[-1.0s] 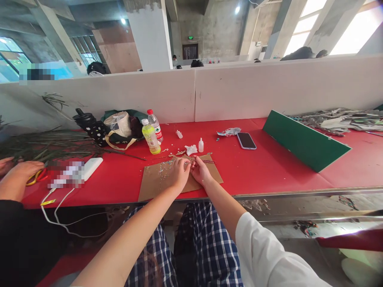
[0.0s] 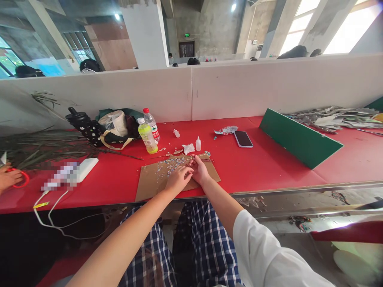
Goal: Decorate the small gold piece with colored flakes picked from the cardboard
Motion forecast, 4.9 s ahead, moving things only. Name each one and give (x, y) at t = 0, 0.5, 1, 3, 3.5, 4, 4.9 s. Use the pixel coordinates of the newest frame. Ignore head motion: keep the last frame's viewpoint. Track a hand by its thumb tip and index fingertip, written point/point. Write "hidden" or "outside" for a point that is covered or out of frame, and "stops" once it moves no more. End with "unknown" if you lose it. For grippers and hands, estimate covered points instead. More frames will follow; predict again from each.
left hand: (194, 174)/(192, 172) (183, 170)/(181, 167) (183, 170)/(181, 168) (179, 168)/(176, 166) (184, 171)/(182, 168) (184, 171)/(182, 169) (179, 169)/(177, 168)
right hand: (195, 155)/(190, 155) (189, 158)/(186, 158) (188, 159)/(186, 159) (186, 159)/(184, 159) stops

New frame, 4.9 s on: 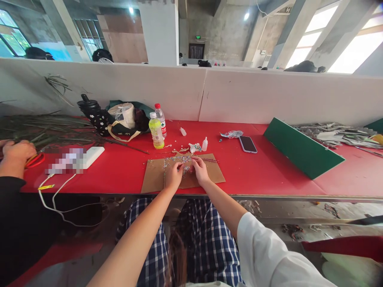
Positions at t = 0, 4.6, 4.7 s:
right hand: (192, 158)/(190, 157) (293, 193)/(298, 218) (276, 189)/(280, 209)

